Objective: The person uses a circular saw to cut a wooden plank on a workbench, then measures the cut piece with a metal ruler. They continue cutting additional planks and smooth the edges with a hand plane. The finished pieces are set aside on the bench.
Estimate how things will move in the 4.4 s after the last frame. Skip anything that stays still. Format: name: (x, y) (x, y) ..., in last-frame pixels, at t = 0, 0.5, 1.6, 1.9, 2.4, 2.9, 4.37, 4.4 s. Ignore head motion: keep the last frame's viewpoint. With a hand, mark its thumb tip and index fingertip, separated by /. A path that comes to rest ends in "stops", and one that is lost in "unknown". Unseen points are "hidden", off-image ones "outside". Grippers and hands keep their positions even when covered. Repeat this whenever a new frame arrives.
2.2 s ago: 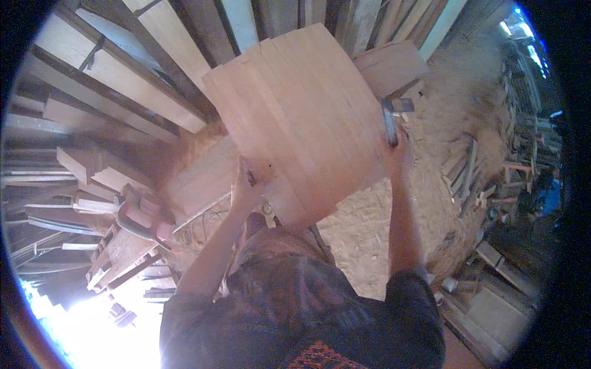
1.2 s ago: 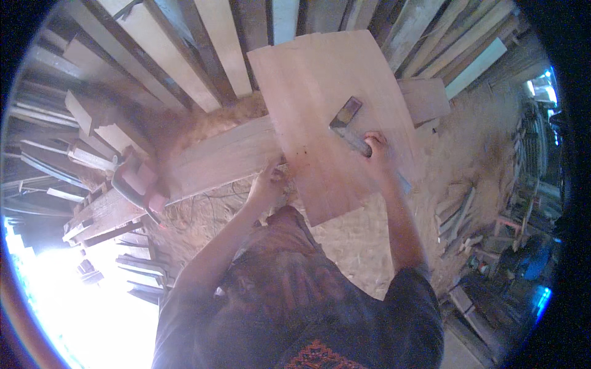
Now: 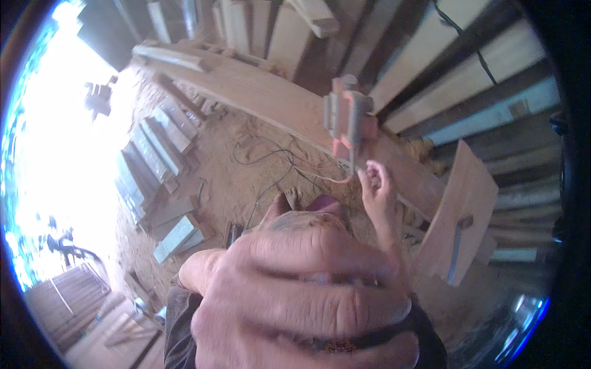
red electric hand planer: (349, 115) hidden (309, 107) (310, 106) (298, 99) stops
light wooden plank: (171, 58) (171, 58) (181, 66) (188, 68) (195, 61) (193, 70) (177, 64) (177, 64)
left hand: outside/(396, 363) outside (224, 88)/(222, 91) (222, 87)/(235, 98) (242, 91)/(235, 76) (232, 100)/(235, 85) (242, 103)/(239, 84) (242, 101)/(239, 82)
right hand: (361, 172)/(368, 165) (345, 111)/(349, 105) (318, 123)/(332, 119) (319, 121)/(329, 114) (333, 116)/(343, 108) (437, 209)/(444, 207) (366, 133)/(382, 115) (358, 128)/(374, 108)

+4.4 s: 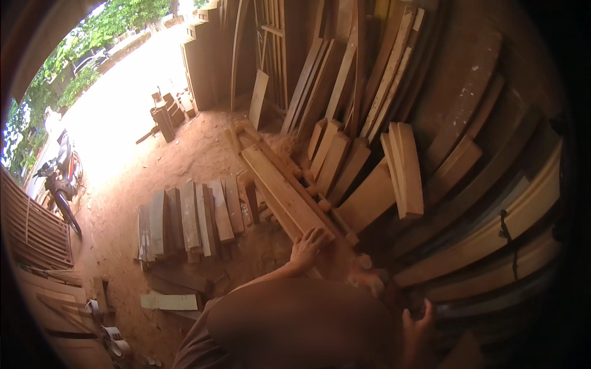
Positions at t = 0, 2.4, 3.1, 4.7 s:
left hand: (319, 255)/(325, 237) outside outside unknown
right hand: (403, 318)/(422, 305) (390, 368)/(350, 368) unknown

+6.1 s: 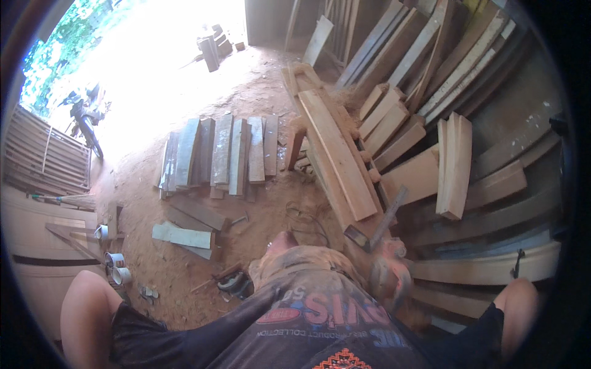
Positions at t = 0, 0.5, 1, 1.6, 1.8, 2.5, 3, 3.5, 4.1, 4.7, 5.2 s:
metal try square with dark handle: (380, 232) (380, 232) (378, 231) (381, 226) (356, 200) (334, 191) (250, 209) (251, 213) (253, 210) (310, 176) (312, 167)
red electric hand planer: (392, 272) (392, 272) (392, 272) (392, 272) (392, 272) (385, 257) (362, 207) (326, 130) (335, 134) (371, 204) (341, 137)
right hand: (352, 243)/(356, 239) (498, 251)/(510, 234) (353, 250)/(360, 234) (351, 243)/(368, 227) (383, 262)/(404, 246) (391, 269)/(383, 274) (373, 209)/(370, 225) (335, 120)/(336, 138) (353, 131)/(345, 148) (384, 210)/(382, 228) (352, 133)/(354, 153)

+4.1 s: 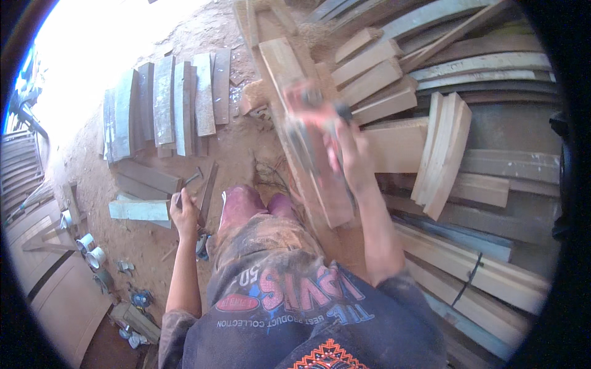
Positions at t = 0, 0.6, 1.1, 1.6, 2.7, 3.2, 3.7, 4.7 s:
metal try square with dark handle: (206, 198) (273, 156) (275, 139) (277, 139) (328, 194) (307, 175) (270, 64) (183, 150)
red electric hand planer: (314, 125) (352, 215) (324, 123) (282, 22) (388, 274) (369, 264) (349, 208) (264, 15)
left hand: (185, 190)/(190, 195) (285, 155)/(276, 147) (286, 139)/(269, 131) (288, 142)/(272, 136) (307, 207)/(311, 195) (287, 179)/(291, 168) (247, 60)/(253, 54) (160, 161)/(163, 156)
right hand: (342, 128)/(325, 142) (362, 222)/(356, 237) (338, 124)/(336, 149) (289, 8)/(285, 32) (371, 273)/(368, 262) (353, 260)/(350, 254) (343, 220)/(339, 225) (267, 5)/(261, 25)

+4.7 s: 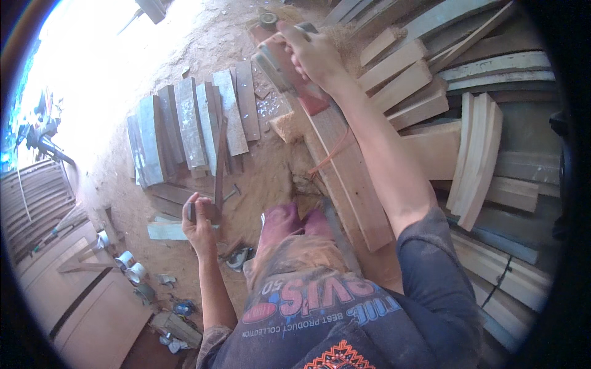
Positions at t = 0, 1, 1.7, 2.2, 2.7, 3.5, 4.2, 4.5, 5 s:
metal try square with dark handle: (219, 184) hidden (291, 250) (326, 292) (319, 299) (342, 322) (338, 323) (335, 328) (336, 333)
red electric hand planer: (288, 60) (401, 296) (399, 293) (404, 342) stops
light wooden plank: (344, 157) (329, 151) (337, 155) (334, 198) (329, 208) (391, 207) (389, 202) (371, 209) (369, 207)
left hand: (198, 201)/(200, 195) (333, 232)/(313, 206) (340, 237)/(324, 225) (333, 272)/(337, 247) (328, 277)/(336, 261) (384, 325)/(373, 271) (381, 325)/(366, 268) (370, 328)/(357, 280) (374, 330)/(367, 284)
right hand: (285, 29)/(281, 50) (399, 296)/(392, 297) (401, 282)/(394, 285) (361, 295)/(378, 273) (329, 297)/(349, 278) (406, 298)/(423, 264) (403, 301)/(421, 267) (390, 304)/(410, 269) (390, 300)/(410, 267)

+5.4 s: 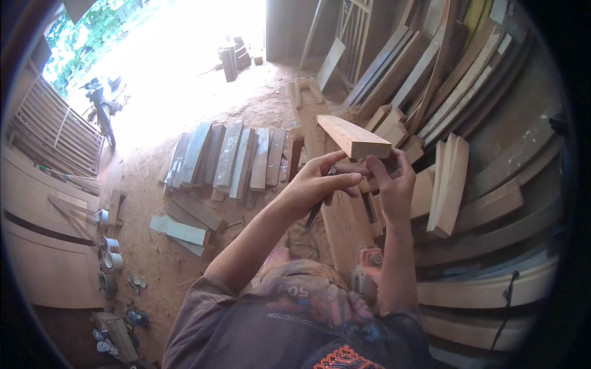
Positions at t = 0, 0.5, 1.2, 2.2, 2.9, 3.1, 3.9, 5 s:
metal try square with dark handle: (316, 208) (303, 209) (292, 206) (313, 241) (298, 228) (299, 224) (296, 223) (277, 242)
red electric hand planer: (368, 275) (368, 275) hidden (371, 265) (340, 143) (351, 199) (340, 148) (357, 249)
light wooden plank: (353, 137) (340, 138) (315, 137) (329, 182) stops
left hand: (358, 178)/(352, 156) (339, 172)/(334, 155) (323, 166)/(326, 155) (322, 245)/(321, 238) (324, 250)/(324, 244) (321, 244)/(322, 238) (330, 244)/(325, 237) (302, 257)/(292, 255)
right hand: (368, 157)/(376, 145) (357, 159)/(366, 148) (339, 160)/(351, 148) (378, 279)/(367, 288) (346, 151)/(339, 165) (360, 214)/(354, 230) (351, 165)/(348, 182) (367, 261)/(359, 274)

